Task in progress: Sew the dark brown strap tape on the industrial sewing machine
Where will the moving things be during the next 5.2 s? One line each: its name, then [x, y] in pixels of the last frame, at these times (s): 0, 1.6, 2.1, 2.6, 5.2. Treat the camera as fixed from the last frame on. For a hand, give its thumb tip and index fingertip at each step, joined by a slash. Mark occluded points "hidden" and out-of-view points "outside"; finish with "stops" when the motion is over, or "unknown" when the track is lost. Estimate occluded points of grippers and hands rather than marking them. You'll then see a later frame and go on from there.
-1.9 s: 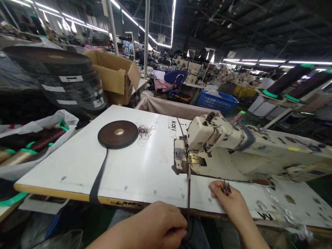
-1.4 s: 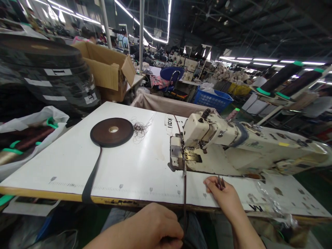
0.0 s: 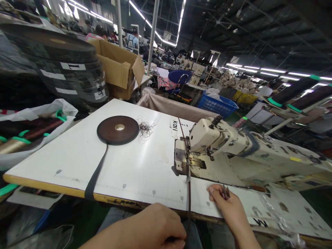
dark brown sewn strap tape: [189, 197] [186, 161] [183, 166] [173, 137] [142, 229]
purple-handled thread snips: [225, 193] hidden hidden hidden [170, 209]
left hand: [182, 246]/[171, 248] [183, 141]/[179, 137] [180, 136]/[177, 134] [171, 131]/[171, 133] outside/[111, 224]

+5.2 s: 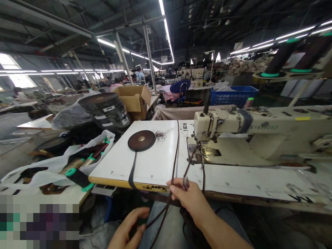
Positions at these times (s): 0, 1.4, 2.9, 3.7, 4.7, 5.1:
dark brown sewn strap tape: [169, 202] [162, 208] [159, 209] [158, 210] [161, 209] [162, 208]
purple-handled thread snips: [185, 183] [178, 212] [174, 208] [174, 211] [175, 209] [174, 212]
left hand: [150, 219]/[148, 203] [164, 212]/[165, 207] [158, 215]/[161, 208] [157, 216]/[161, 209] [160, 218]/[163, 210] [161, 219]/[164, 211]
right hand: [168, 185]/[167, 184] [175, 215]/[171, 210] [170, 207]/[170, 210] [169, 209]/[171, 219] [171, 207]/[172, 217] [169, 213]/[171, 219]

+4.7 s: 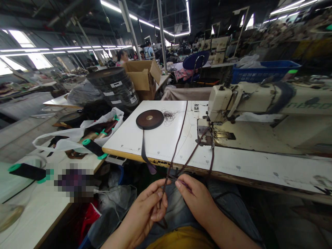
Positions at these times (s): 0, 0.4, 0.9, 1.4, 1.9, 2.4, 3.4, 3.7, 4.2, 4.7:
dark brown sewn strap tape: [167, 181] [167, 180] [167, 182] [167, 182] [168, 184] [170, 182] [169, 185] [169, 185] [169, 185] [171, 187]
purple-handled thread snips: [181, 183] [179, 185] [182, 183] [178, 185] [180, 181] [180, 188] [178, 193] [181, 188] [184, 191] [177, 205]
left hand: [165, 188]/[168, 182] [166, 189]/[170, 183] [166, 188]/[170, 182] [167, 189]/[170, 184] [168, 191]/[172, 185] [168, 192]/[172, 188] [170, 196]/[173, 184] [169, 195]/[172, 184] [170, 198]/[173, 183] [171, 188]/[174, 185]
right hand: [177, 181]/[177, 189] [175, 185]/[176, 190] [179, 182]/[181, 189] [178, 185]/[180, 190] [179, 180]/[181, 190] [177, 189]/[179, 194] [177, 195]/[181, 202] [181, 189]/[183, 197] [176, 192]/[176, 194] [173, 205]/[177, 212]

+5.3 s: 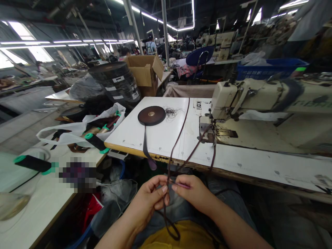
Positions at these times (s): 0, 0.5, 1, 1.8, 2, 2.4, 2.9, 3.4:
dark brown sewn strap tape: [169, 181] [169, 177] [173, 178] [172, 181] [168, 175] [164, 175] [165, 178] [163, 178]
purple-handled thread snips: [180, 185] [190, 167] [188, 177] [183, 164] [193, 169] [191, 177] [182, 182] [185, 177]
left hand: [170, 185]/[171, 183] [168, 183]/[170, 182] [171, 185]/[173, 187] [173, 186]/[171, 182] [168, 180]/[165, 182] [164, 179]/[167, 180] [164, 179]/[164, 183] [163, 178]/[164, 182]
right hand: [173, 184]/[177, 189] [186, 174]/[186, 180] [180, 176]/[181, 182] [178, 166]/[179, 171] [183, 163]/[183, 167] [180, 174]/[179, 184] [174, 182]/[176, 192] [179, 179]/[178, 175]

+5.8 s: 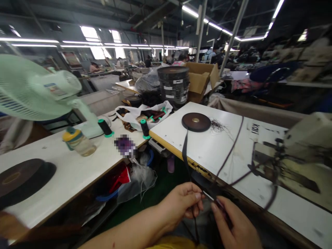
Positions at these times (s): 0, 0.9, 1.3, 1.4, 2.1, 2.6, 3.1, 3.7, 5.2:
dark brown sewn strap tape: [207, 194] [205, 193] [207, 194] [206, 192] [201, 188] [202, 188] [205, 192] [203, 194] [207, 196]
purple-handled thread snips: [214, 201] [231, 205] [229, 202] [227, 203] [217, 208] [210, 200] [211, 199] [210, 204] [211, 205]
left hand: [205, 193]/[202, 196] [207, 198]/[201, 195] [209, 198]/[208, 198] [208, 197]/[208, 197] [203, 192]/[200, 195] [202, 194]/[201, 191] [205, 197]/[203, 193] [203, 197]/[205, 193] [211, 206]/[204, 202]
right hand: [215, 207]/[214, 200] [224, 201]/[221, 200] [225, 202]/[218, 204] [223, 202]/[216, 205] [209, 207]/[206, 210] [211, 204]/[208, 205] [213, 203]/[208, 207] [214, 210]/[213, 212] [218, 209]/[217, 220]

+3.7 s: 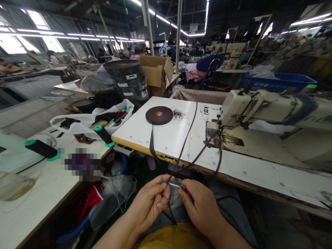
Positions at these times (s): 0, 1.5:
left hand: [169, 183]/[172, 178] [175, 187]/[172, 186]

